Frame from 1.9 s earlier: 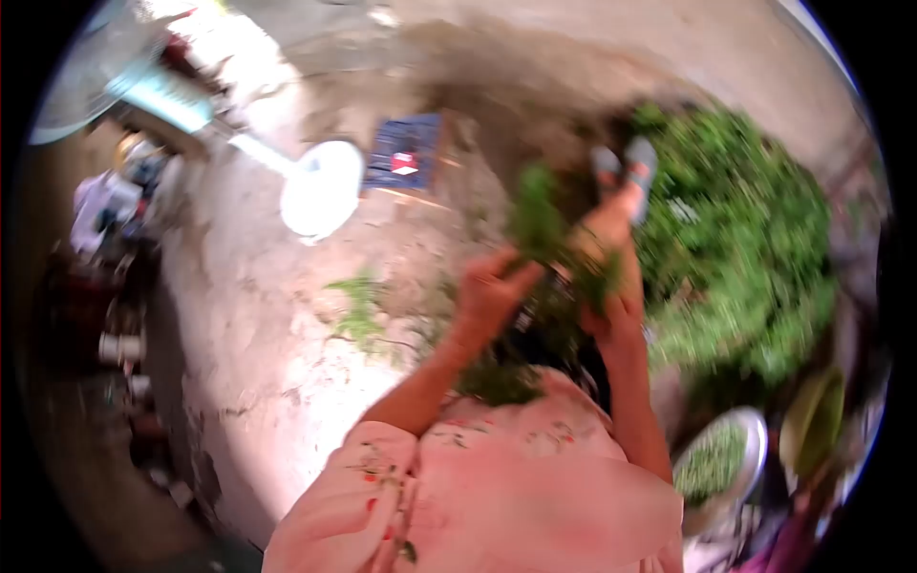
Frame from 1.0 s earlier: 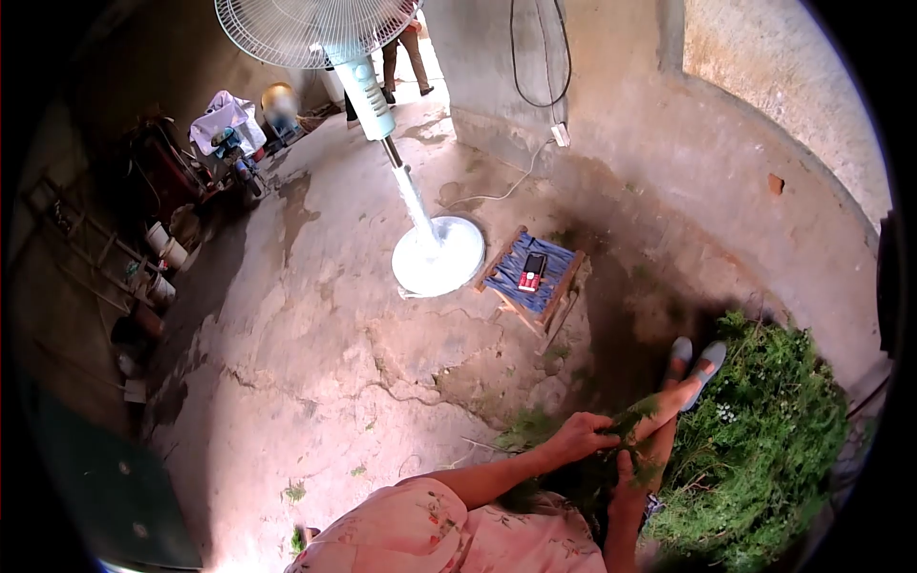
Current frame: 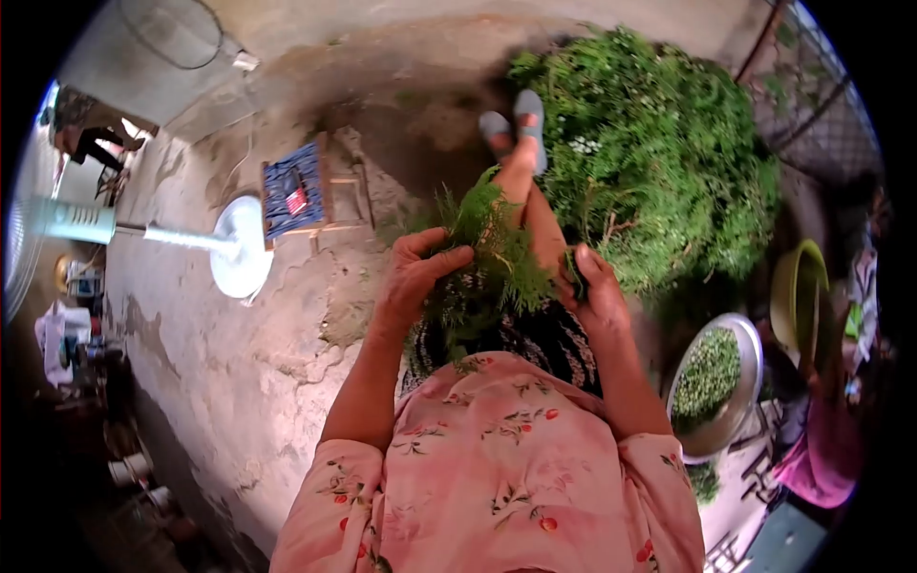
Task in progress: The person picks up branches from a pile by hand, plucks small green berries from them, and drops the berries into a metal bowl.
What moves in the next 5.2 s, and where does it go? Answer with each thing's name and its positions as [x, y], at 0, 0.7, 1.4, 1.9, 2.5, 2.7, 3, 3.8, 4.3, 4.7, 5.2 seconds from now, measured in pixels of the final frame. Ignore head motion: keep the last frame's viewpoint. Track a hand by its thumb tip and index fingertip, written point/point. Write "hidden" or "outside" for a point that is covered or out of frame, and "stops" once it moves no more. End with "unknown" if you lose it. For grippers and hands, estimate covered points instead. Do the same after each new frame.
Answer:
green cypress branch: [490, 258] [505, 295] [522, 273] [551, 211] [564, 216] [566, 225] [550, 225] [479, 160] [511, 188] [517, 175] [472, 141]
left hand: [465, 249]/[470, 238] [506, 286]/[510, 282] [511, 269]/[507, 267] [496, 149]/[519, 152] [484, 137]/[500, 146] [481, 153]/[510, 146] [489, 142]/[524, 142] [476, 104]/[491, 123] [538, 123]/[526, 156] [524, 120]/[517, 143] [406, 56]/[426, 77]
right hand: [580, 248]/[559, 249] [506, 262]/[515, 226] [686, 304]/[681, 316] [746, 401]/[750, 398] [671, 294]/[673, 277] [602, 262]/[624, 208] [589, 244]/[601, 211] [487, 231]/[512, 212] [507, 219]/[505, 205] [517, 233]/[497, 242] [726, 323]/[716, 322]

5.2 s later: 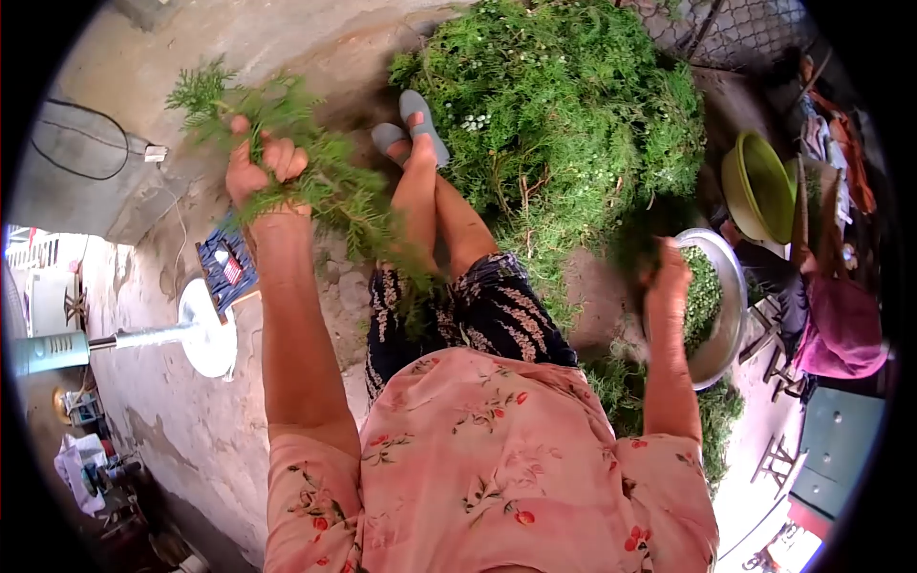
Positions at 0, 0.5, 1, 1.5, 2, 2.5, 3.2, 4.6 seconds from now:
green cypress branch: [315, 172] [376, 175] [376, 213] [432, 185] [425, 196] [423, 225] [434, 223] [384, 224]
left hand: [233, 125]/[255, 135] [268, 103]/[283, 125] [300, 113]/[329, 120] [404, 215]/[385, 196] [407, 195]/[406, 205] [403, 181]/[401, 192] [417, 178]/[418, 190] [354, 164]/[354, 180]
right hand: [670, 243]/[661, 246] [586, 233]/[584, 219] [421, 267]/[422, 244] [444, 199]/[441, 195] [427, 206]/[423, 212] [440, 209]/[425, 212] [456, 218]/[438, 219] [399, 288]/[407, 280]

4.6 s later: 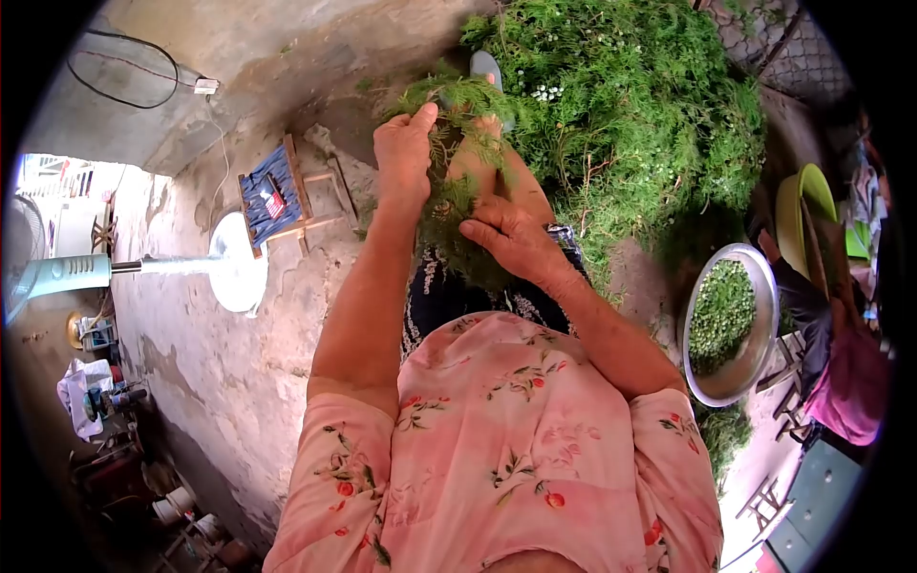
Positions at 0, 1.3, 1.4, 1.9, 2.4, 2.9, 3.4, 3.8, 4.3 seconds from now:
green cypress branch: [456, 169] [497, 164] [491, 161] [487, 170] [526, 172] [559, 181] [598, 180] [598, 183] [425, 105]
left hand: [432, 104]/[429, 121] [498, 170]/[483, 189] [491, 165]/[486, 184] [473, 142]/[461, 162] [518, 123]/[504, 144] [553, 122]/[534, 144] [579, 126]/[561, 145] [588, 130]/[570, 148] [416, 96]/[418, 118]
right hand: [462, 236]/[470, 230] [491, 222]/[500, 224] [486, 221]/[494, 223] [475, 218]/[471, 227] [537, 216]/[518, 225] [577, 225]/[552, 236] [603, 242]/[586, 260] [574, 315]/[590, 249] [689, 261]/[674, 270]

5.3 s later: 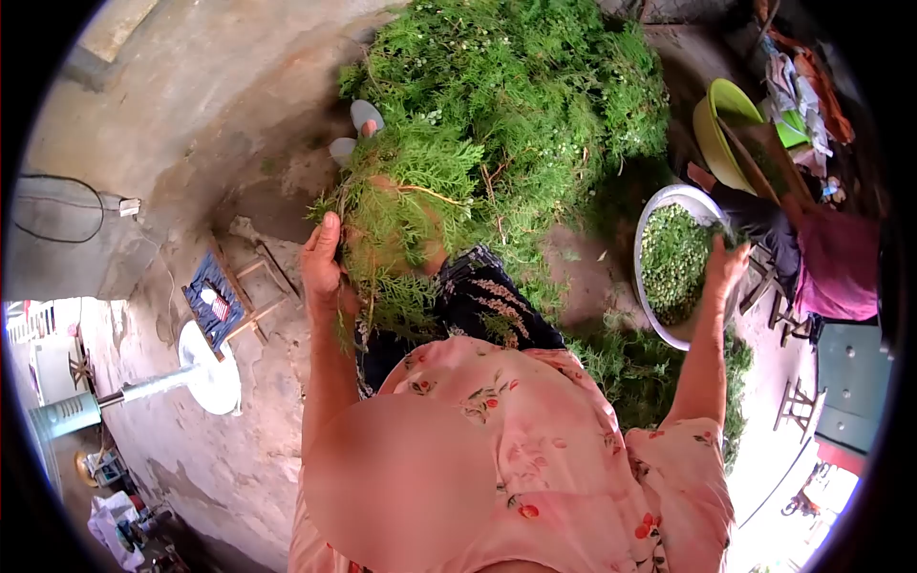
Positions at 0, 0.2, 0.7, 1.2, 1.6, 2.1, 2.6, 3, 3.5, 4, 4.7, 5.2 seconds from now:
green cypress branch: [394, 222] [394, 221] [396, 227] [420, 218] [397, 200] [329, 216] [321, 223] [320, 223] [312, 219] [357, 232] [433, 219] [454, 221]
left hand: [327, 217]/[349, 213] [328, 217]/[353, 208] [353, 221]/[366, 231] [396, 236]/[397, 233] [381, 205]/[372, 204] [280, 203]/[294, 189] [274, 210]/[294, 192] [290, 230]/[292, 204] [292, 215]/[316, 212] [323, 192]/[362, 191] [424, 245]/[419, 198] [427, 239]/[437, 220]
right hand: [721, 238]/[737, 239] [707, 234]/[707, 224] [427, 240]/[428, 224] [392, 281]/[397, 279] [413, 260]/[407, 275] [690, 232]/[704, 219] [671, 228]/[673, 225] [523, 246]/[539, 187] [456, 271]/[446, 242] [430, 288]/[423, 282] [442, 242]/[431, 239] [463, 245]/[444, 228]

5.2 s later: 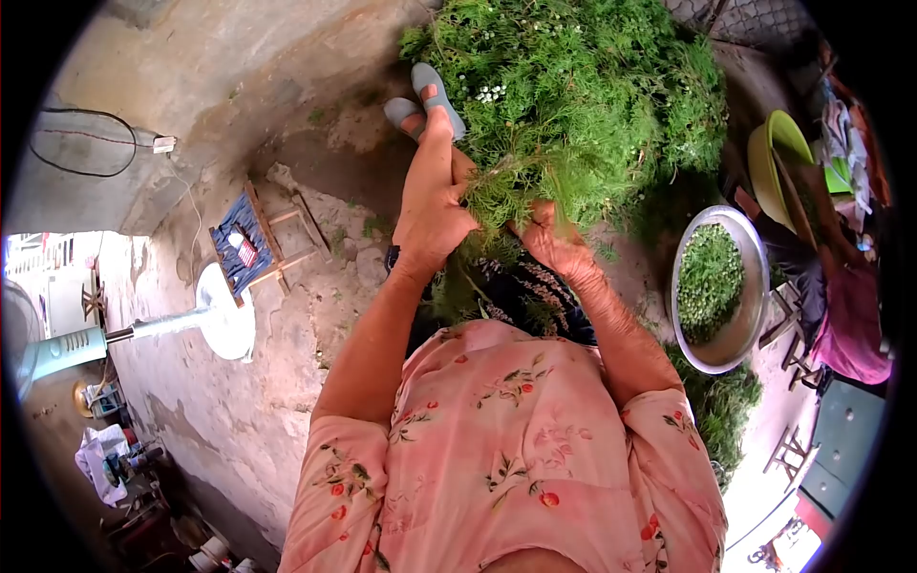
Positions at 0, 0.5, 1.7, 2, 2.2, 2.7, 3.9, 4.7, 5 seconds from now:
green cypress branch: [516, 201] [515, 199] [508, 174] [443, 136] [398, 131] [373, 158] [651, 293] hidden hidden
left hand: [488, 214]/[500, 196] [482, 189]/[483, 149] [488, 179]/[492, 168] [448, 131]/[450, 115] [376, 135]/[391, 125] [352, 143]/[389, 139] [445, 191]/[457, 191] [420, 221]/[439, 217] [487, 190]/[480, 176]
right hand: [519, 226]/[502, 205] [533, 265]/[532, 256] [493, 235]/[490, 237] [594, 274]/[589, 271] [733, 247]/[740, 235] [695, 254]/[693, 246] [651, 352]/[652, 351] [548, 191]/[561, 179] [535, 179]/[540, 176]

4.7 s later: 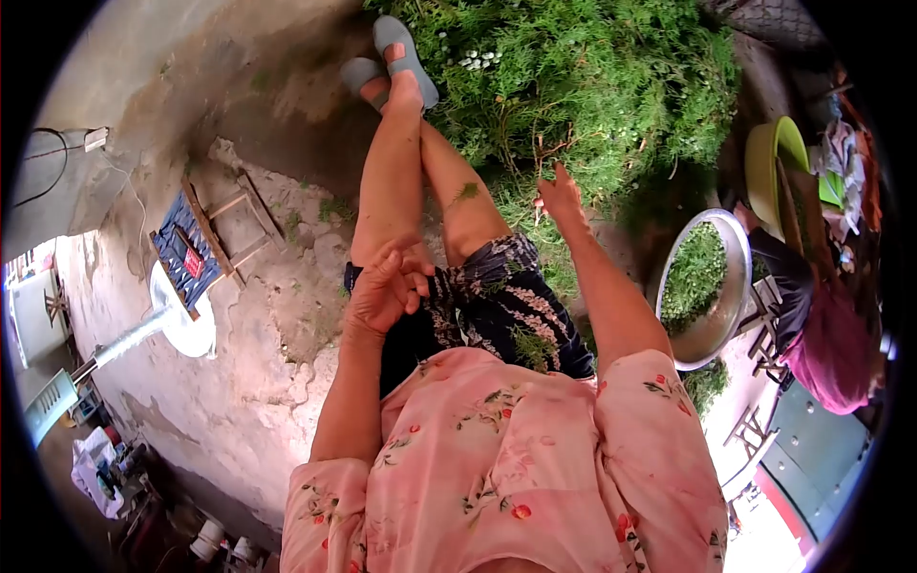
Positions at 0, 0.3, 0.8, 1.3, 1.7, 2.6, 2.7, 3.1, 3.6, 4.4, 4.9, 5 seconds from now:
green cypress branch: [552, 172] [544, 166] [552, 175] [553, 177] [553, 170] [564, 165] [567, 163] [600, 145] [616, 179] [530, 290] [516, 322] [523, 341]
left hand: [394, 251]/[416, 237] [480, 208]/[469, 183] [294, 197]/[288, 180] [332, 210]/[314, 189] [353, 214]/[344, 187] [361, 88]/[336, 75] [428, 122]/[406, 106] [456, 173]/[441, 157] [358, 245]/[344, 223] [465, 241]/[440, 207] [469, 286]/[477, 270] [473, 286]/[481, 272]
right hand: [541, 184]/[555, 168] [526, 169]/[531, 162] [548, 169]/[547, 168] [549, 173]/[546, 174] [555, 166]/[552, 169] [575, 170]/[571, 170] [579, 166]/[574, 165] [619, 150]/[613, 150] [649, 173]/[640, 171] [482, 323]/[476, 323] [507, 365]/[495, 356] [537, 348]/[521, 331]

